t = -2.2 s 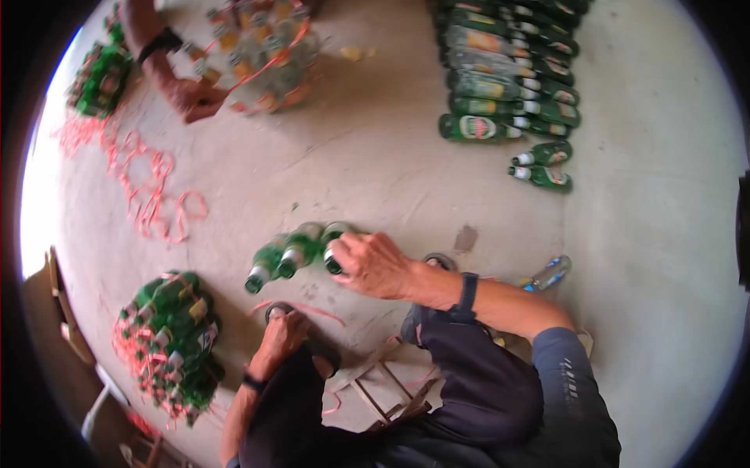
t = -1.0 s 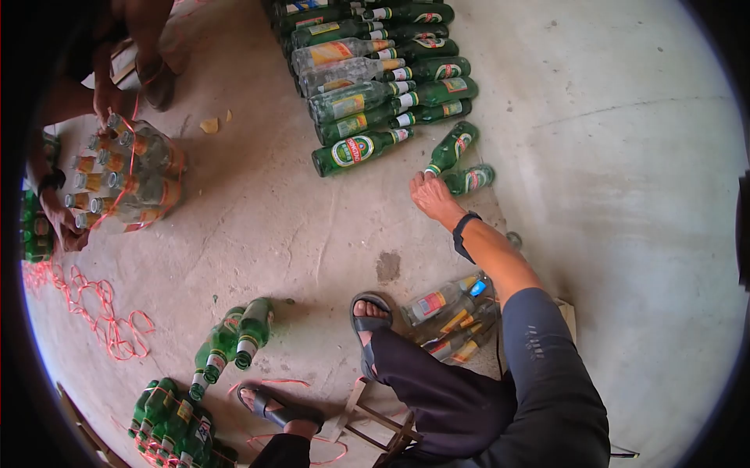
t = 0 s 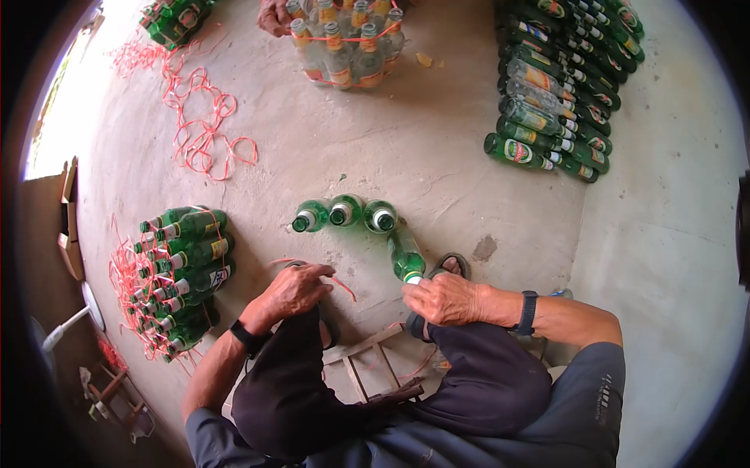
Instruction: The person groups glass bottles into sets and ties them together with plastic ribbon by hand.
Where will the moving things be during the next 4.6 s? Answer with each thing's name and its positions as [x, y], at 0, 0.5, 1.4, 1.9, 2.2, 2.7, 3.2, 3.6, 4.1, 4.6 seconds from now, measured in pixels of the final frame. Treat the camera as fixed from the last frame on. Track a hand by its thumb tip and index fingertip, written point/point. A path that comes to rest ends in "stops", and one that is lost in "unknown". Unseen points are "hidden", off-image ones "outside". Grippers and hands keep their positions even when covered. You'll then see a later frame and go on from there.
green glass beer bottle: [405, 254] [329, 251] [303, 247] [305, 246] [311, 248] [315, 248] [309, 254] stops
green glass beer bottle: [461, 258] [359, 270] [356, 267] [344, 243] [343, 237] [347, 243] [343, 248] stops
green glass beer bottle with large label: [516, 152] [516, 152] [516, 152] [516, 152] [516, 152] [516, 152] [518, 152] [517, 166] [499, 194] [493, 205]
left hand: [327, 288]/[328, 272] [346, 296]/[362, 272] [318, 266]/[309, 243] [318, 264]/[303, 240] [316, 266]/[307, 242] [318, 265]/[306, 234] [296, 277]/[276, 246] [271, 292]/[262, 276] [275, 290]/[269, 275] [237, 360]/[232, 344]
right hand: [422, 307]/[419, 296] [365, 313]/[359, 302] [366, 287]/[383, 275] [344, 269]/[360, 261] [334, 260]/[350, 255] [353, 267]/[360, 243] [503, 157]/[506, 136] [515, 167]/[518, 152] [509, 222]/[523, 210] [510, 231]/[517, 229]

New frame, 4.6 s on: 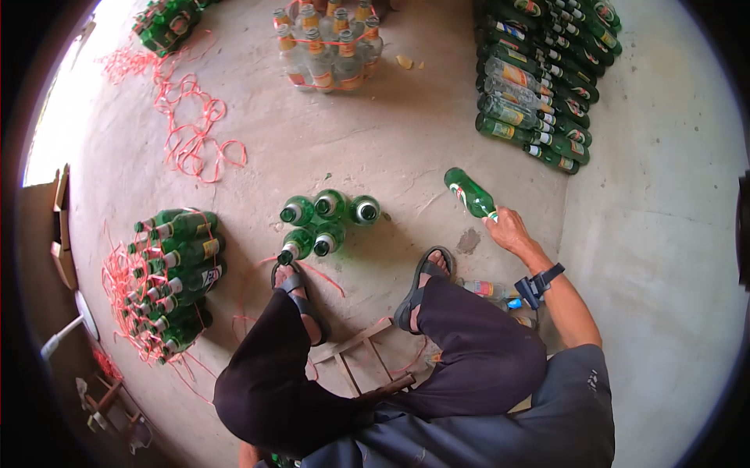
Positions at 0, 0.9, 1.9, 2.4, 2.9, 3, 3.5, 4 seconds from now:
green glass beer bottle with large label: [471, 195] [366, 245] stops
left hand: [228, 352]/[223, 337] [215, 434]/[197, 402] [218, 431]/[201, 397] unknown
right hand: [489, 218]/[496, 216] [377, 256]/[390, 251] [401, 250]/[405, 239] unknown

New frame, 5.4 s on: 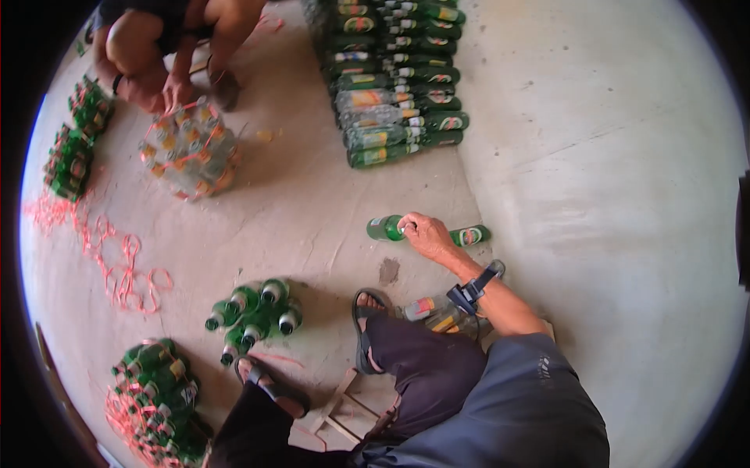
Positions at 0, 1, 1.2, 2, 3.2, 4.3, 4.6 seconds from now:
green glass beer bottle: [389, 228] [322, 331] [319, 347] [262, 368] [254, 366] stops
green glass beer bottle: [468, 236] [468, 236] [468, 236] [468, 236] [468, 236] [455, 219] [459, 223]
left hand: [209, 441]/[202, 417] outside outside outside outside [201, 462]/[199, 445] outside
right hand: [407, 226]/[404, 226] [338, 347]/[335, 347] [331, 368]/[331, 367] [266, 394]/[267, 390] [264, 391]/[255, 372] [427, 233]/[425, 228] [437, 230]/[436, 227]

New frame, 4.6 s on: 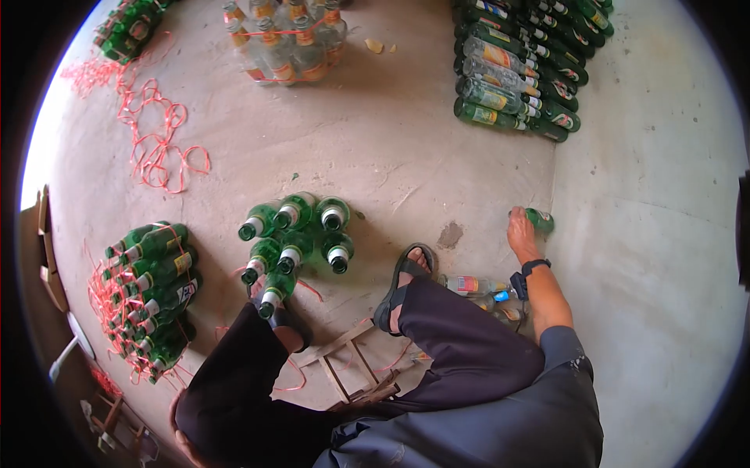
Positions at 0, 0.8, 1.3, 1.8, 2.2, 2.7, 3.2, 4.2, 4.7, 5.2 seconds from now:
green glass beer bottle: [277, 290] [277, 290] [277, 290] [277, 290] [275, 290] [269, 287] [265, 292] [266, 303] stops
green glass beer bottle: [537, 221] [532, 286] [351, 417] [302, 324] [298, 295] [293, 295] [286, 293] [298, 293] stops
left hand: [179, 431]/[176, 407] [179, 443]/[176, 422] [179, 438]/[173, 421] [199, 347]/[192, 331] [268, 334]/[263, 301] [264, 319]/[258, 308] [265, 319]/[257, 309] [226, 331]/[218, 309] [220, 450]/[207, 440] [223, 443]/[210, 432]
right hand: [514, 218]/[514, 214] [584, 285]/[583, 265] [375, 406]/[388, 391] [306, 318]/[315, 307] [301, 303]/[308, 290] [292, 305]/[298, 291] [284, 302]/[292, 288] [306, 312]/[312, 290] [373, 440]/[376, 414] [549, 337]/[550, 319]

